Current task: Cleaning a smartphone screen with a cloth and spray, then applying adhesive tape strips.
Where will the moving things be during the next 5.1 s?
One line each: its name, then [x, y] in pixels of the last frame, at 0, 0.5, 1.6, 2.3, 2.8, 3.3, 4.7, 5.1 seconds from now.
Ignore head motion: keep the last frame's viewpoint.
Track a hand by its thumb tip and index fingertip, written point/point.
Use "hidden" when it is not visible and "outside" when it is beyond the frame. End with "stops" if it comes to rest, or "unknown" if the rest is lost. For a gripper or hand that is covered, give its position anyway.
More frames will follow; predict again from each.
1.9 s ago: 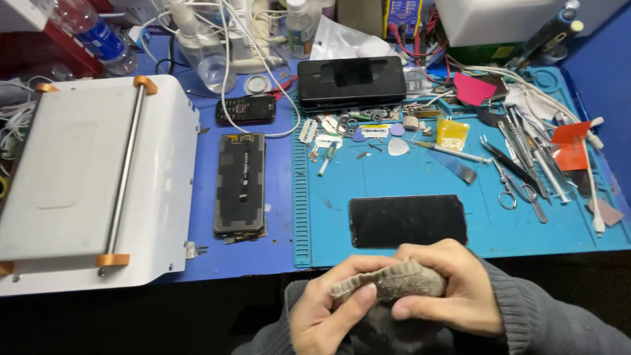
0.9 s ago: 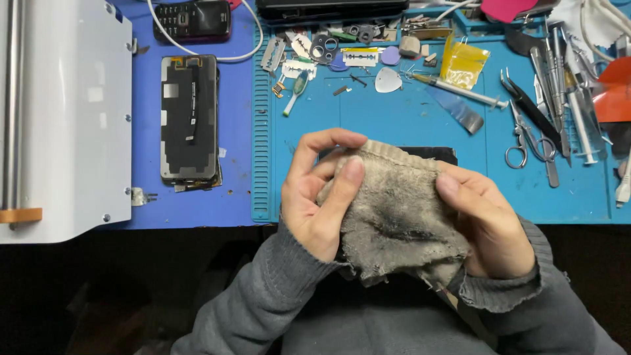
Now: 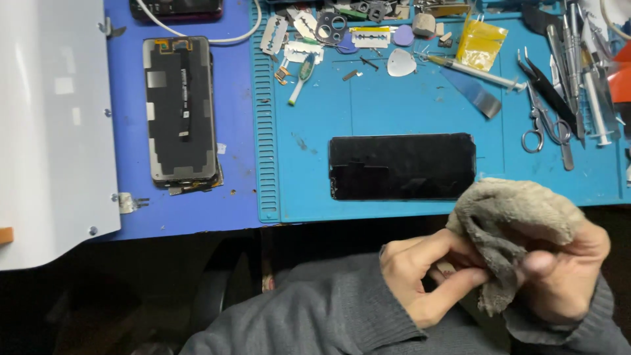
dirty beige cloth: [508, 229] [556, 235] [584, 164] [566, 182] [552, 195] [506, 181] [562, 153] [557, 165]
black smartphone screen panel: [402, 167] [402, 167] [442, 182] [425, 210] [428, 221] [428, 219] [416, 168] [409, 164]
left hand: [484, 269]/[478, 266] [496, 264]/[507, 228] [434, 199]/[433, 160] [400, 231]/[403, 177] [399, 216]/[400, 217] [410, 209]/[405, 212] [420, 197]/[405, 140] [417, 191]/[393, 141]
right hand: [535, 255]/[517, 207] [597, 269]/[546, 245] [574, 154]/[586, 149] unknown

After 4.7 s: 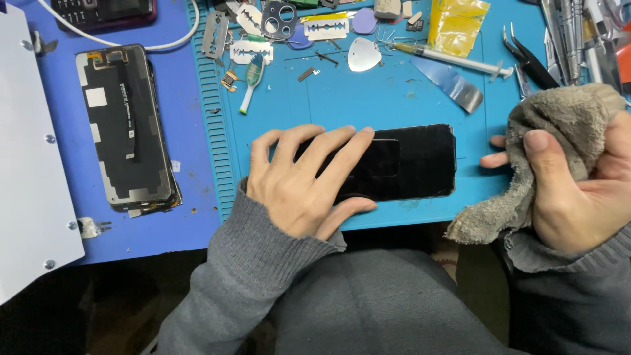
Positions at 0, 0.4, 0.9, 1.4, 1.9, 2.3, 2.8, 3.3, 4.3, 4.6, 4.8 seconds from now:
dirty beige cloth: [552, 133] [549, 145] [447, 179] [434, 151] [440, 152] [432, 150] [434, 123] [431, 131] [440, 97] [430, 109] [440, 102]
black smartphone screen panel: [377, 165] [366, 162] [346, 161] stops
left hand: [381, 198]/[364, 133] [374, 194]/[351, 134] [373, 209]/[381, 190] [377, 199]/[382, 191] [381, 198]/[386, 194] [381, 198]/[386, 192] [380, 195]/[386, 188] [381, 197]/[385, 193] [395, 183]/[398, 179] [391, 188]/[398, 184] [392, 185]/[398, 185]
right hand: [533, 122]/[552, 120] [536, 151]/[564, 122] [455, 207]/[431, 194] [398, 241]/[420, 168] [456, 195]/[431, 176] [441, 188]/[418, 165] [428, 187]/[419, 155] [447, 185]/[417, 155] [457, 152]/[427, 116] [453, 156]/[420, 123] [463, 157]/[429, 122]

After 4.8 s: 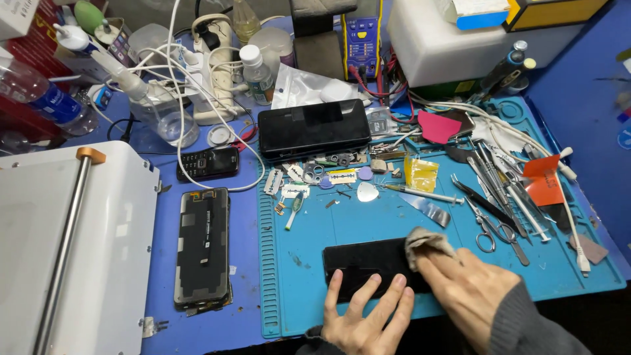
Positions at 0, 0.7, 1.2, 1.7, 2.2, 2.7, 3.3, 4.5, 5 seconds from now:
dirty beige cloth: [426, 243] [445, 257] [448, 292] [447, 304] [450, 295] [454, 296] [450, 287] [441, 287] [431, 265]
left hand: [408, 292]/[413, 294] [411, 318]/[412, 299] [408, 315]/[411, 317] [408, 312]/[411, 315] [403, 312]/[412, 311] [405, 312]/[412, 314] [410, 320]/[416, 317] [400, 319]/[407, 317] [395, 339]/[377, 322]
right hand: [458, 281]/[424, 257] [463, 345]/[431, 278] [457, 336]/[434, 295] [459, 316]/[437, 301] [459, 310]/[439, 292] [462, 311]/[444, 303] [469, 311]/[444, 290] [456, 312]/[431, 289] [446, 303]/[426, 282]

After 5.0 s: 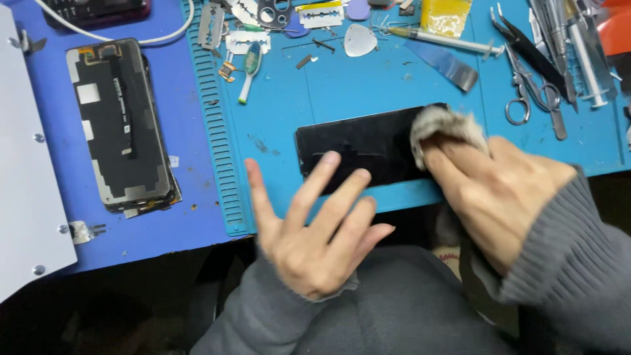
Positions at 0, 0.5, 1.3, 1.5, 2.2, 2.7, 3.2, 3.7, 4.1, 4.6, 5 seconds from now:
dirty beige cloth: [444, 128] [405, 116] [392, 126] [369, 166] [397, 120] [350, 132] [338, 144] [334, 140] [347, 153] [345, 163] [336, 138]
left hand: [388, 222]/[366, 199] [339, 193]/[268, 129] [328, 188]/[286, 139] [329, 185]/[283, 137] [320, 184]/[280, 135] [311, 189]/[270, 126] [299, 195]/[264, 126] [329, 188]/[260, 126] [333, 186]/[257, 120] [351, 205]/[260, 121] [300, 241]/[260, 129]
right hand: [449, 175]/[430, 149] [432, 173]/[397, 144] [416, 174]/[381, 155] [394, 191]/[364, 171] [417, 163]/[381, 141] [364, 161]/[344, 149] [369, 179]/[342, 161] [365, 173]/[335, 157] [364, 184]/[335, 172] [365, 187]/[336, 178] [355, 176]/[333, 163]

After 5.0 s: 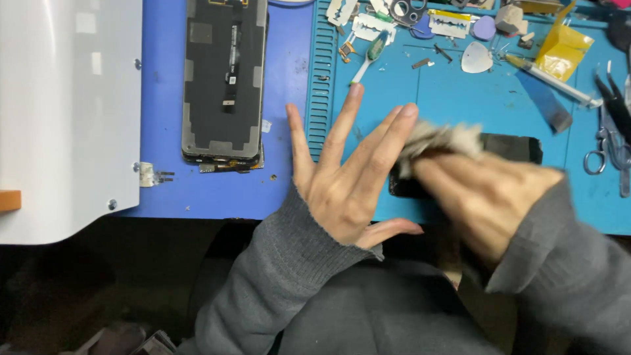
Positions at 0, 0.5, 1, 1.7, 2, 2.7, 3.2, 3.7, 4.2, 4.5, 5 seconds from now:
dirty beige cloth: [441, 141] [459, 161] [437, 168] [439, 184] [437, 189] [446, 142] [442, 131] [444, 129] [459, 204] [443, 197] [460, 168]
left hand: [434, 245]/[410, 116] [454, 252]/[422, 117] [422, 228]/[416, 117] [445, 221]/[423, 118] [428, 193]/[418, 115] [436, 235]/[413, 113] [432, 242]/[402, 115] [437, 240]/[403, 120] [465, 250]/[420, 117] [463, 251]/[415, 118] [440, 203]/[414, 119]
right hand: [451, 185]/[428, 166] [474, 208]/[437, 186] [445, 229]/[411, 197] [449, 215]/[417, 204] [447, 219]/[417, 210] [457, 189]/[426, 172] [446, 179]/[419, 157] [439, 176]/[422, 148] [472, 247]/[438, 217] [461, 224]/[430, 203] [475, 202]/[446, 169]

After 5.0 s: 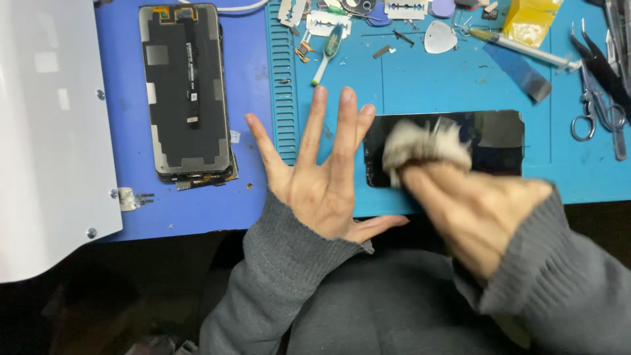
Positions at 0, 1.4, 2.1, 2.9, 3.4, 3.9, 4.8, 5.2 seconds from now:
dirty beige cloth: [424, 148] [452, 129] [462, 166] [411, 172] [429, 172] [495, 168] [453, 152] [560, 150]
left hand: [407, 185]/[364, 105] [437, 221]/[374, 103] [430, 227]/[389, 112] [424, 217]/[389, 114] [432, 221]/[395, 109] [440, 231]/[397, 108] [444, 221]/[395, 108] [434, 202]/[396, 108]
right hand: [443, 179]/[411, 151] [461, 183]/[433, 159] [475, 196]/[441, 161] [436, 206]/[405, 188] [455, 205]/[418, 184] [498, 232]/[464, 186] [453, 189]/[435, 180] [539, 177]/[518, 172]

